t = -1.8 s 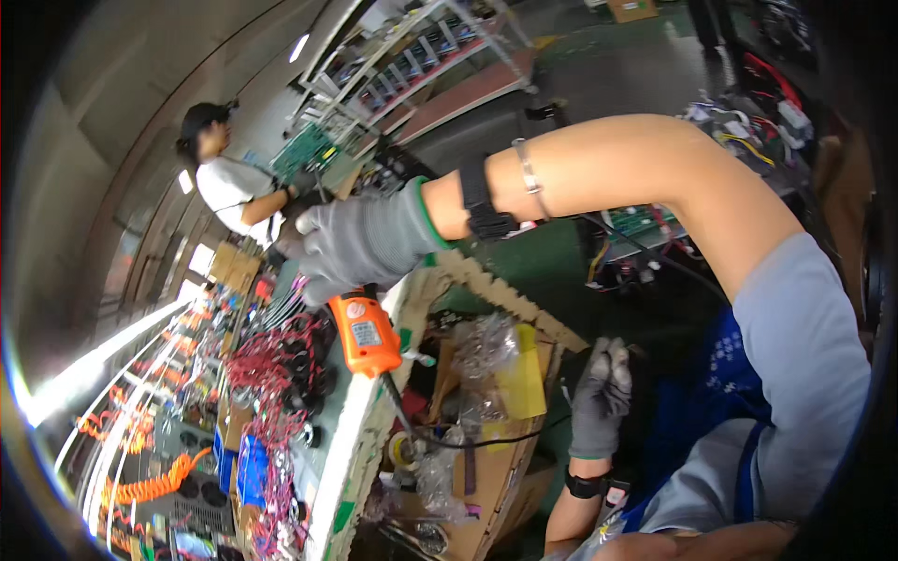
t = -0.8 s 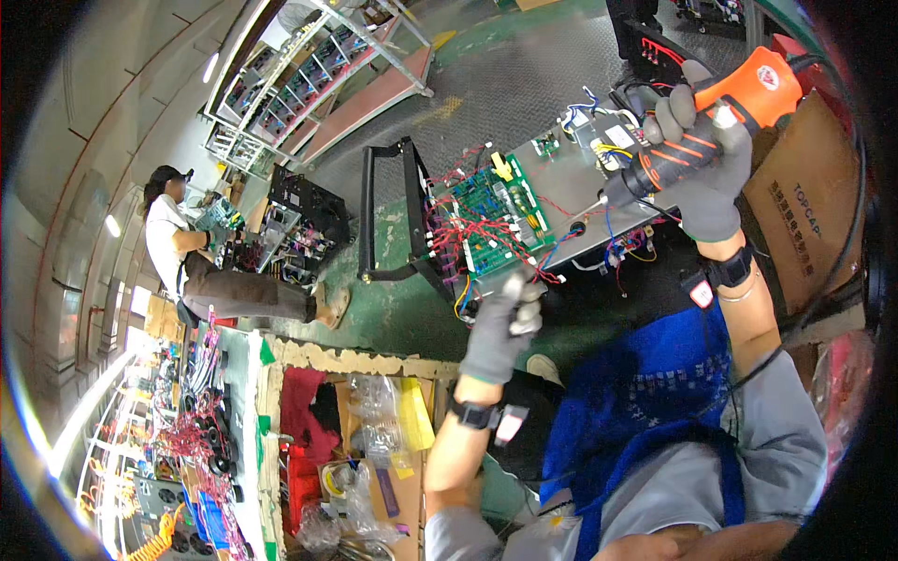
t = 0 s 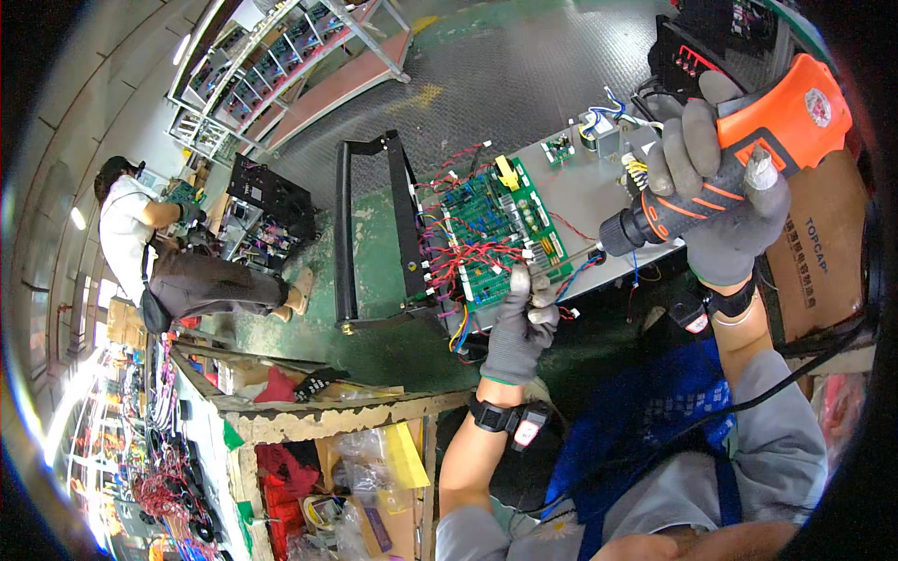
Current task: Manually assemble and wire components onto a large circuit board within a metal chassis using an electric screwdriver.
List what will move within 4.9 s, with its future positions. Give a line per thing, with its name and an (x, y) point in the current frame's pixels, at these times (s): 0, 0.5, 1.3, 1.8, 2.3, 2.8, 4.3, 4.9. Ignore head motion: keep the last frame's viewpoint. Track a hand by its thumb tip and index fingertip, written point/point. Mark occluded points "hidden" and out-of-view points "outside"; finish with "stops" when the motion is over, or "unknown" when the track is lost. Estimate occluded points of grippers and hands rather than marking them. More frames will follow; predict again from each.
orange electric screwdriver: (730, 161) (707, 142) (612, 128) (603, 138) (534, 148) (619, 127) (586, 278) (695, 286)
left hand: (514, 269)/(531, 271) (523, 279)/(547, 293) (532, 302)/(516, 281) (537, 312)/(514, 288) (537, 316)/(515, 290) (527, 315)/(538, 305) (487, 332)/(508, 325) (490, 343)/(511, 337)
right hand: (770, 162)/(719, 105) (725, 131)/(649, 54) (577, 136)/(557, 99) (566, 156)/(564, 118) (487, 178)/(478, 141) (628, 145)/(551, 64) (708, 240)/(532, 108) (762, 231)/(708, 175)

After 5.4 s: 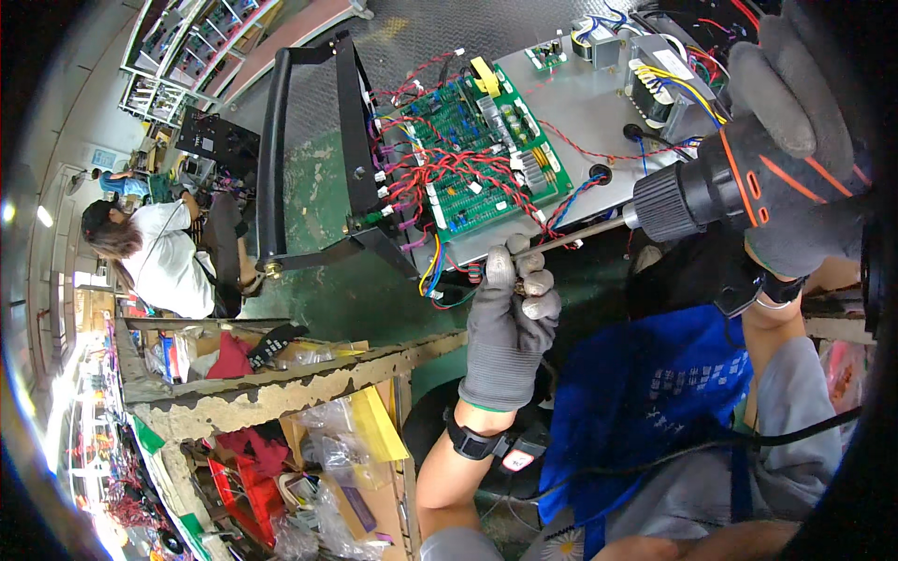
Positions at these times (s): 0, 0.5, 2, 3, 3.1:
orange electric screwdriver: (779, 168) (771, 178) (341, 94) outside outside
left hand: (484, 253)/(513, 245) (470, 259)/(507, 248) (452, 246)/(455, 251) (443, 257)/(449, 260) (443, 256)/(449, 259)

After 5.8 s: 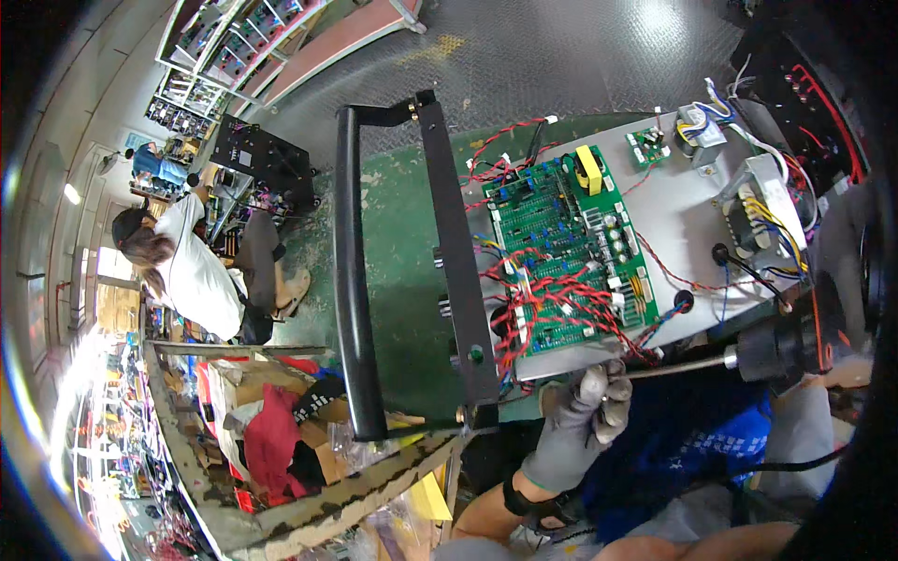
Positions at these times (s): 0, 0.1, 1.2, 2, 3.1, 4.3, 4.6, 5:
orange electric screwdriver: hidden (848, 377) (602, 75) (481, 70) (436, 120) (368, 181) (361, 196) (362, 201)
left hand: (592, 372)/(619, 372) (592, 370)/(620, 373) (595, 351)/(602, 355) (586, 355)/(602, 346) (586, 379)/(599, 349) (521, 330)/(534, 325) (522, 327)/(530, 320) (516, 331)/(522, 319)

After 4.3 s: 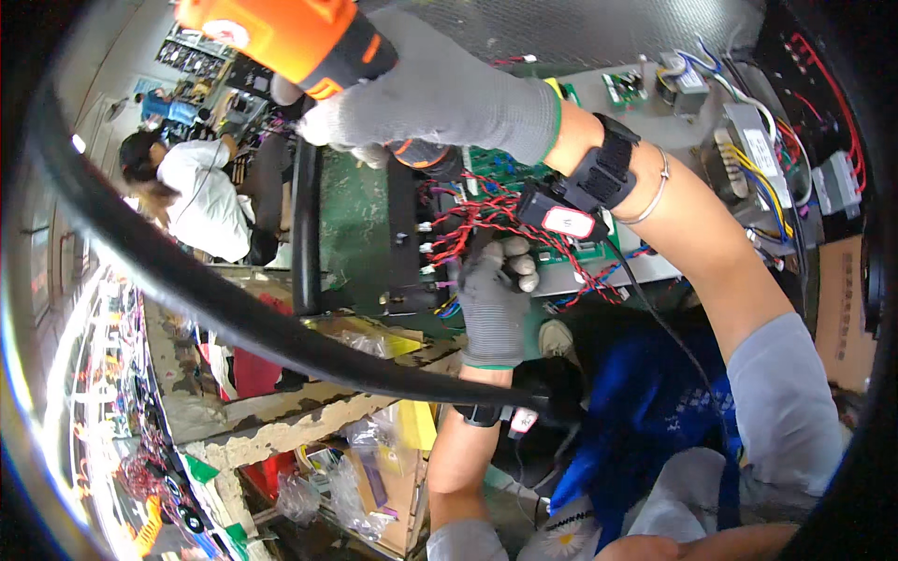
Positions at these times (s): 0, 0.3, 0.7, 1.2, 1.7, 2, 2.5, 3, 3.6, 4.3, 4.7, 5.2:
orange electric screwdriver: (351, 70) (346, 83) (347, 88) (386, 41) hidden hidden hidden hidden hidden hidden outside outside
left hand: (497, 244)/(510, 240) (499, 242)/(508, 236) (493, 245)/(500, 234) (509, 253)/(527, 237) (537, 283)/(550, 259) (584, 362)/(603, 356) (626, 236)/(638, 230) (539, 236)/(554, 257) (532, 233)/(552, 253) (576, 232)/(618, 216) (582, 238)/(599, 224) (584, 238)/(602, 226)
right hand: (308, 137)/(305, 112) (291, 123)/(301, 108) (284, 117)/(299, 104) (311, 76)/(296, 59) unknown

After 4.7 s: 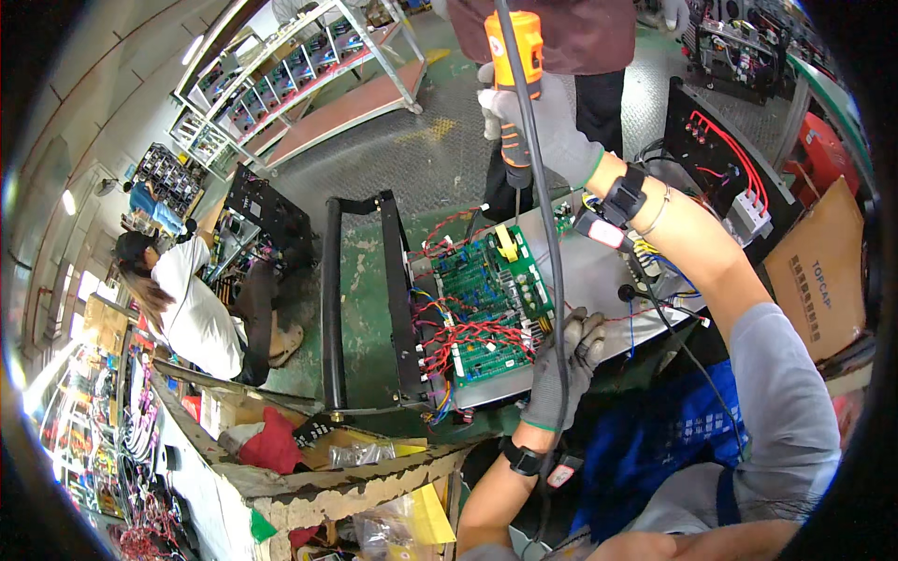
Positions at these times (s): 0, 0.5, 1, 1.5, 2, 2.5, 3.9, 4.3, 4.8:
orange electric screwdriver: (516, 95) (495, 101) (485, 102) (457, 95) (585, 103) (739, 212) (449, 135) (411, 148) (415, 155)
left hand: (572, 324)/(582, 311) (574, 321)/(585, 311) (576, 326)/(583, 311) (559, 330)/(581, 323) (529, 328)/(545, 318) (513, 337)/(534, 331) (598, 345)/(615, 347) (602, 330)/(614, 341) (596, 328)/(623, 331)
right hand: (478, 97)/(481, 84) (456, 109)/(465, 106) (447, 114)/(458, 110) (427, 106)/(441, 110) (591, 51)/(539, 27) (806, 197)/(691, 83) (411, 148)/(399, 116) (380, 174)/(374, 151) (385, 170)/(377, 148)

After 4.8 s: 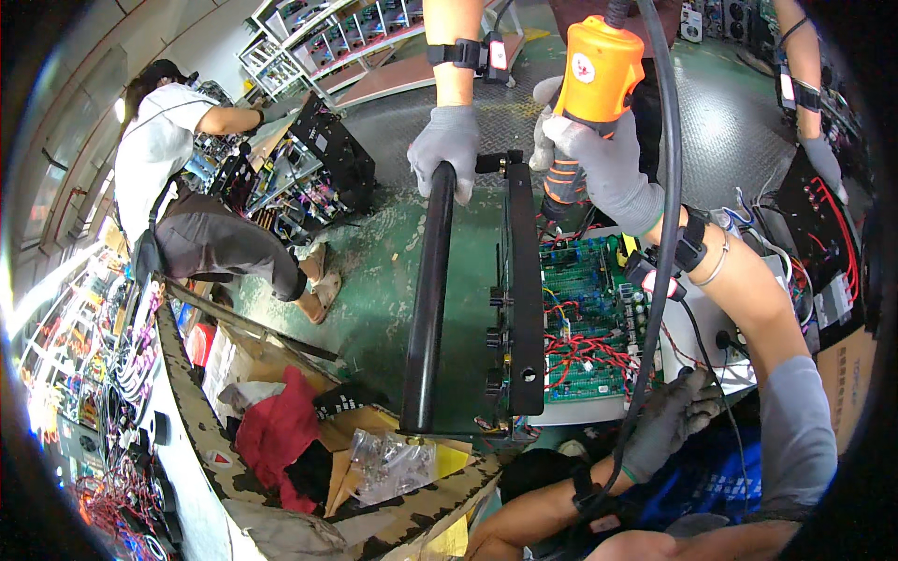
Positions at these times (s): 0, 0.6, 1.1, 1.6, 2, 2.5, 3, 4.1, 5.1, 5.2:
orange electric screwdriver: (586, 119) (542, 93) (531, 88) (529, 95) (518, 86) (507, 74) (508, 75) (774, 230) (757, 287) (758, 286)
left hand: (696, 372)/(713, 381) (700, 370)/(711, 381) (703, 371)/(710, 384) (668, 355)/(689, 363) (524, 455)/(544, 466) (511, 401)/(462, 399) (489, 403)/(448, 410) (520, 399)/(506, 430) (551, 415)/(539, 452) (551, 415)/(539, 452)
right hand: (546, 124)/(536, 95) (500, 107)/(503, 98) (493, 94)/(499, 103) (489, 103)/(492, 101) (484, 102)/(493, 96) (468, 76)/(489, 66) (469, 77)/(479, 72) (726, 249)/(726, 153) (722, 320)/(737, 251) (722, 319)/(737, 251)

